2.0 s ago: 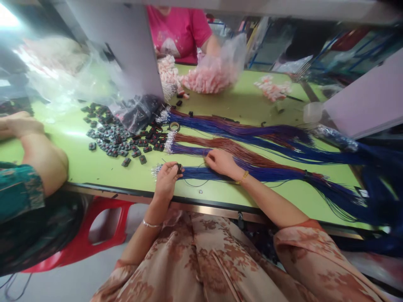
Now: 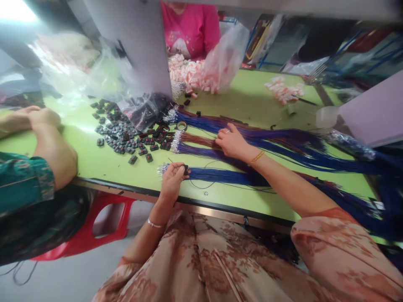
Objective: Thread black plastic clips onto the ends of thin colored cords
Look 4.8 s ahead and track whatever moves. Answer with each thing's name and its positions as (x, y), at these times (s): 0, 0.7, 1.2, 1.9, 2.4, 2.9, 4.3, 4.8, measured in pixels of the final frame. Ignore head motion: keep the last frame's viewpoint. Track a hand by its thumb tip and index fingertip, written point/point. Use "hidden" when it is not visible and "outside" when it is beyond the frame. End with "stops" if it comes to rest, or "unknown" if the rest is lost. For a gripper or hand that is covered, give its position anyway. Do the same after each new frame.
black plastic clip with thin cords: (186, 169) (185, 170) (189, 167) (194, 163) (189, 167) (184, 171) (188, 173) (188, 174)
left hand: (185, 167)/(182, 166) (185, 167)/(182, 166) (196, 157)/(197, 155) (194, 159)/(197, 152) (199, 171)/(198, 177) (183, 167)/(181, 166) (185, 170)/(182, 169) (187, 171)/(183, 171)
right hand: (223, 146)/(219, 145) (222, 116)/(223, 116) (227, 124)/(225, 126) (210, 151)/(214, 156) (185, 167)/(187, 167) (191, 166)/(194, 166) (194, 173)/(196, 177) (192, 173)/(193, 177)

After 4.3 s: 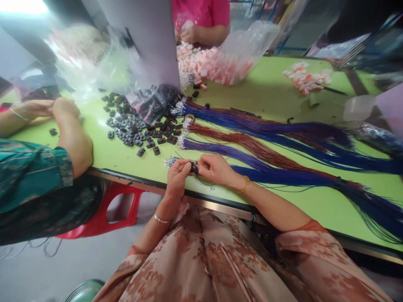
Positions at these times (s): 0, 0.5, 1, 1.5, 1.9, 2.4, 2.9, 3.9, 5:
black plastic clip with thin cords: (194, 167) (194, 168) (197, 169) (205, 197) (214, 226) stops
black plastic clip with thin cords: hidden hidden hidden hidden hidden (147, 158) (184, 163) (187, 167) (185, 167)
left hand: (191, 164)/(188, 162) (193, 165)/(190, 164) (196, 167)/(193, 167) (226, 215)/(229, 207) (156, 153)/(161, 151) (156, 157)/(154, 157) (182, 161)/(183, 155) (187, 166)/(184, 162) (186, 164)/(184, 160)
right hand: (200, 167)/(203, 171) (198, 167)/(200, 171) (201, 167)/(203, 172) (191, 164)/(191, 165) (191, 162)/(192, 164) (189, 163)/(192, 160) (193, 165)/(196, 172) (192, 170)/(196, 176) (200, 144)/(200, 145)

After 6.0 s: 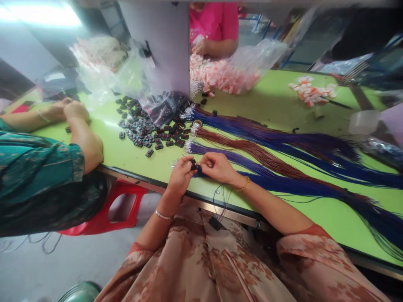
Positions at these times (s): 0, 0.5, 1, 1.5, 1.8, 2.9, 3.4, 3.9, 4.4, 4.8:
right hand: (202, 167)/(203, 168) (202, 168)/(203, 169) (202, 168)/(203, 171) (214, 135)/(213, 136) (214, 134)/(214, 136) (199, 135)/(198, 138) (204, 160)/(205, 163) (205, 161)/(207, 166) (205, 159)/(207, 165) (205, 163)/(205, 166)

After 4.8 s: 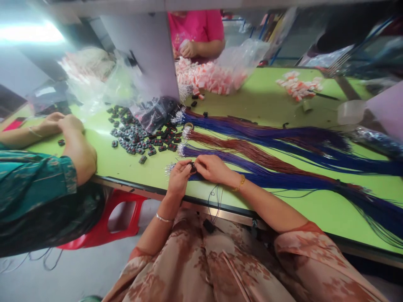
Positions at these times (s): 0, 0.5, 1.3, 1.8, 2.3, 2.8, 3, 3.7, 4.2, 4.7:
black plastic clip with thin cords: (193, 167) (196, 188) (204, 229) stops
black plastic clip with thin cords: hidden hidden hidden (149, 167) (169, 169) (178, 172) (178, 171) (182, 175) stops
left hand: (192, 166)/(189, 162) (227, 215)/(235, 212) (147, 164)/(149, 162) (148, 168)/(145, 163) (167, 167)/(168, 163) (177, 169)/(177, 166) (177, 170)/(177, 166) (181, 172)/(178, 171) stops
right hand: (197, 166)/(197, 169) (200, 156)/(200, 160) (188, 166)/(189, 167) (182, 161)/(182, 163) (181, 170)/(184, 173) (186, 174)/(191, 180) (187, 174)/(192, 180) (185, 178)/(187, 182) (198, 152)/(198, 152) (195, 151)/(195, 153)

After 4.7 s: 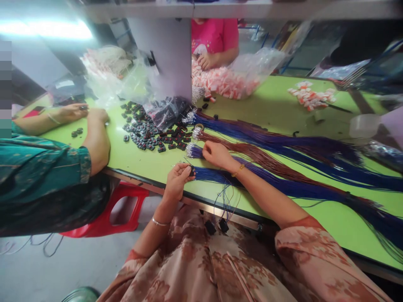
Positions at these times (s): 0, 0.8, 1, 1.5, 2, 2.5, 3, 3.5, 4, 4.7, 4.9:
black plastic clip with thin cords: (191, 172) (192, 168) (193, 168) (195, 170) (198, 165) stops
left hand: (192, 168)/(189, 167) (192, 163)/(191, 163) (192, 163)/(191, 163) (194, 164)/(191, 167) (199, 160)/(195, 162) (199, 162)/(196, 163) stops
right hand: (204, 150)/(204, 153) (200, 169)/(203, 172) (200, 171)/(203, 173) (200, 170)/(201, 173) (212, 142)/(211, 144) (217, 138)/(218, 138) (220, 137)/(224, 139) (222, 131)/(223, 134) (223, 121)/(223, 124) (204, 161)/(205, 162) (205, 167)/(206, 167)

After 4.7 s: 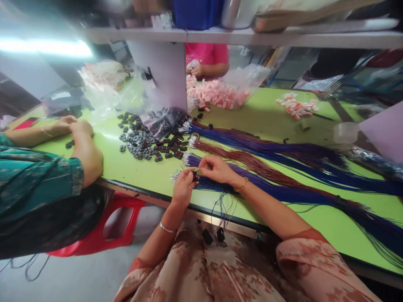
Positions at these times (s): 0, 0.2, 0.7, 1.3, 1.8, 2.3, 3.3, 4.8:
black plastic clip with thin cords: (195, 175) (194, 176) (195, 176) (198, 178) (206, 217) stops
left hand: (194, 172)/(193, 171) (193, 171)/(193, 171) (194, 172)/(192, 172) (200, 175)/(195, 176) (208, 186)/(210, 183) (203, 168)/(201, 159) (203, 169)/(203, 160) (201, 191)/(202, 183)
right hand: (201, 171)/(202, 171) (202, 176)/(204, 176) (201, 176)/(203, 176) (202, 178)/(204, 180) (204, 150)/(210, 141) (204, 154)/(202, 152) (198, 141)/(197, 138) (206, 161)/(205, 163)

